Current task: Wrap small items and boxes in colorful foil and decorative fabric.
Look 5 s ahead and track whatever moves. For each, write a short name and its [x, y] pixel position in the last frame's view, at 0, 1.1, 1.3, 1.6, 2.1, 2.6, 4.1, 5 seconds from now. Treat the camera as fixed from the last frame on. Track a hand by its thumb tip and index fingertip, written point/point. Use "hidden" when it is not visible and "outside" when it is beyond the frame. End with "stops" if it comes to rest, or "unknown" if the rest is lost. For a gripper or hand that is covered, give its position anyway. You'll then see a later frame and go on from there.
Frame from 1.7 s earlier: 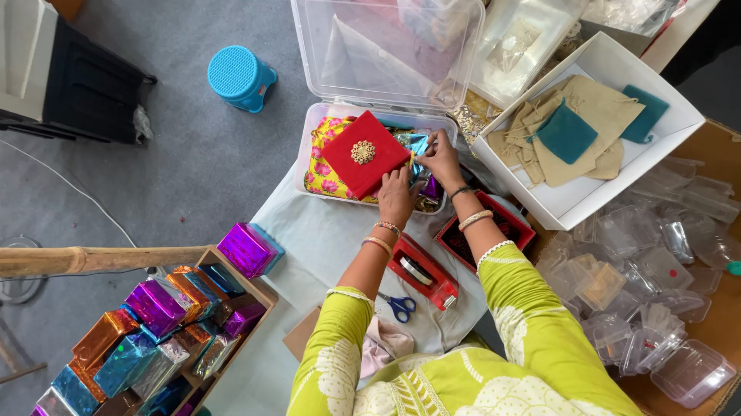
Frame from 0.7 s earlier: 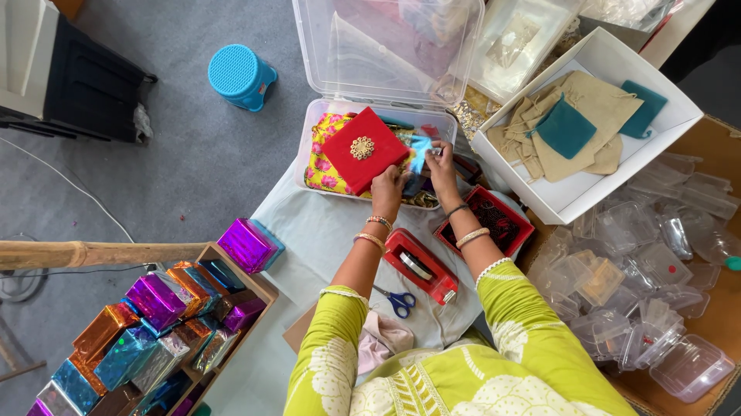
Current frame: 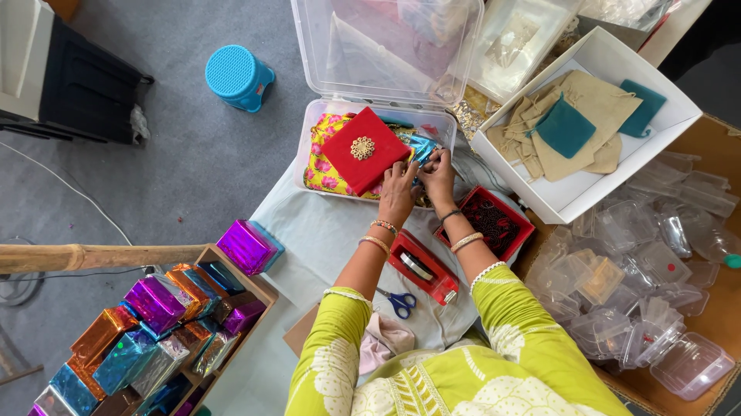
blue and silver foil sheet: [423, 150] [427, 155] [426, 154] [428, 154] [430, 150] [430, 154] [398, 307] [384, 341]
left hand: [415, 189]/[417, 162] [415, 189]/[418, 177] [414, 191]/[413, 183] [413, 188]/[409, 181] [412, 188]/[409, 183] [410, 189]/[406, 185] [372, 306]/[361, 295] [327, 354]/[356, 328]
right hand: [415, 166]/[431, 158] [421, 170]/[431, 160] [422, 170]/[431, 162] [429, 165]/[441, 163] [422, 173]/[432, 158] [442, 159]/[452, 153] [373, 318]/[367, 301] [355, 316]/[345, 306]

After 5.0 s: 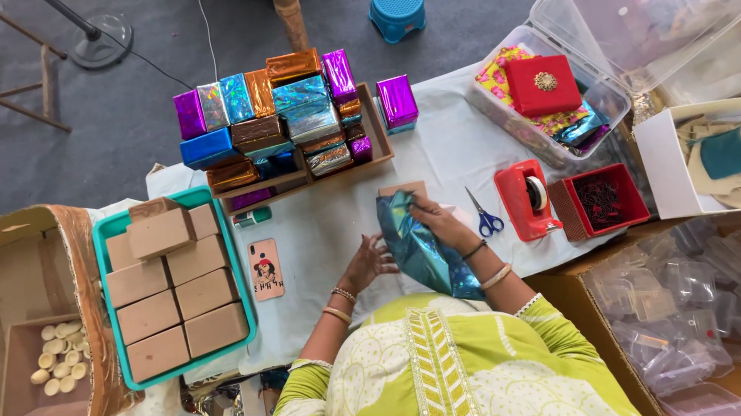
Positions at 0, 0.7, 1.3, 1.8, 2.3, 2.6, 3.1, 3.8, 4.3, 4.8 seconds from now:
blue and silver foil sheet: [423, 246] [385, 242] [378, 226] [381, 218] [377, 213] [371, 209] [369, 215] [376, 225] [386, 224] [378, 232]
small brown cardboard box: [403, 192] hidden hidden [436, 202] [406, 166] [369, 174] [372, 181] [380, 189] [395, 180] [379, 199]
left hand: [364, 233]/[391, 231] [342, 233]/[334, 233] [347, 239]/[340, 227] [352, 236]/[341, 211] [352, 218]/[349, 191] [347, 209]/[335, 186] [369, 226]/[349, 217] [394, 263]/[378, 239] [385, 269]/[389, 275] [379, 272]/[377, 289]
right hand: [412, 212]/[404, 202] [426, 222]/[428, 210] [418, 201]/[407, 191] [444, 213]/[447, 198] [423, 187]/[425, 163] [383, 189]/[384, 165] [387, 194]/[386, 170] [391, 198]/[398, 182] [406, 186]/[415, 177] [393, 210]/[395, 189]

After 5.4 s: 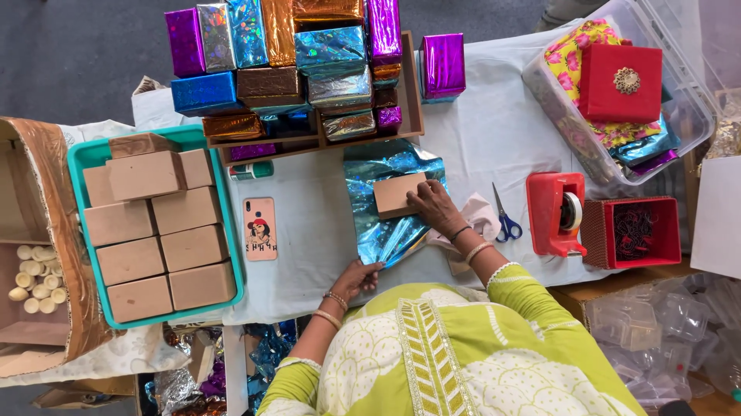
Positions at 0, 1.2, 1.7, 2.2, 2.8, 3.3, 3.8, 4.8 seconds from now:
pale pink cloth: [472, 225] [530, 209] [512, 214] stops
left hand: [381, 263]/[376, 272] [383, 216]/[383, 186] [386, 212]/[384, 190] [371, 174]/[381, 148] [416, 172]/[407, 173] [395, 214]/[403, 198] [384, 215]/[394, 206] [386, 213]/[390, 207]
right hand: [416, 206]/[409, 194] [480, 201]/[494, 182] [421, 210]/[430, 202] [429, 195]/[440, 179] [431, 189]/[437, 164] [442, 185]/[444, 168] [446, 195]/[445, 189] [413, 207]/[402, 190]

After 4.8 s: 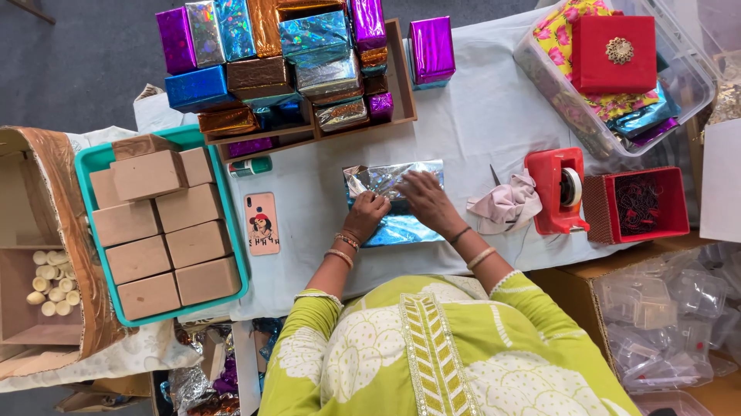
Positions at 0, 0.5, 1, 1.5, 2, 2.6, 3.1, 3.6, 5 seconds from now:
blue and silver foil sheet: [394, 203] [393, 200] [392, 200] [391, 204] [391, 188] [393, 184] [393, 184] [386, 183] [397, 182]
left hand: [382, 208]/[386, 202] [382, 207]/[386, 201] [380, 210]/[387, 196] [382, 215]/[387, 199] [393, 224]/[386, 200] [376, 198]/[374, 193] [368, 179]/[361, 179] [357, 175]/[349, 167] [387, 191]/[403, 168]
right hand: [409, 201]/[397, 184] [413, 204]/[403, 191] [407, 223]/[407, 198] [430, 239]/[411, 225] [412, 190]/[416, 184] [409, 175]/[419, 173] [410, 173]/[416, 170] [412, 169]/[415, 166] [446, 191]/[449, 189]

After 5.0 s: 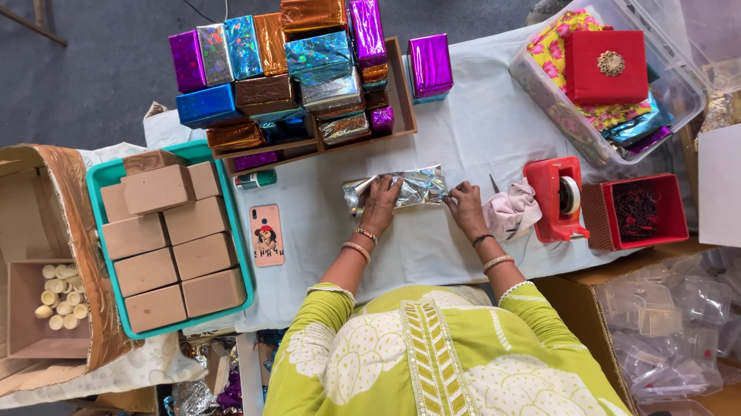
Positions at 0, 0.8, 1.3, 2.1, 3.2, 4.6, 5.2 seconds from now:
left hand: [387, 200]/[402, 177] [385, 203]/[389, 185] [359, 217]/[354, 219] [382, 202]/[362, 176] [381, 204]/[360, 188] [380, 202]/[363, 183] [363, 195]/[359, 188]
right hand: [445, 200]/[449, 197] [401, 200]/[402, 189] [398, 202]/[394, 184] [400, 196]/[393, 185] [427, 178]/[427, 165] [422, 182]/[414, 183] [413, 190]/[411, 180]

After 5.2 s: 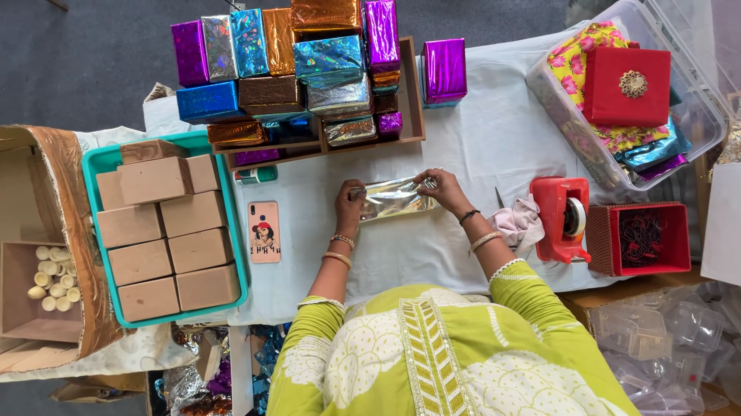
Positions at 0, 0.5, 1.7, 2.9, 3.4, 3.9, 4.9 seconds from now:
left hand: [366, 192]/[362, 185] [364, 192]/[368, 187] [362, 192]/[353, 197] [410, 219]/[400, 187] stops
right hand: [418, 190]/[416, 179] [418, 188]/[415, 181] [418, 183]/[426, 176] [429, 179]/[436, 175] [445, 172]/[445, 178] [444, 180]/[445, 182] [410, 193]/[404, 183]

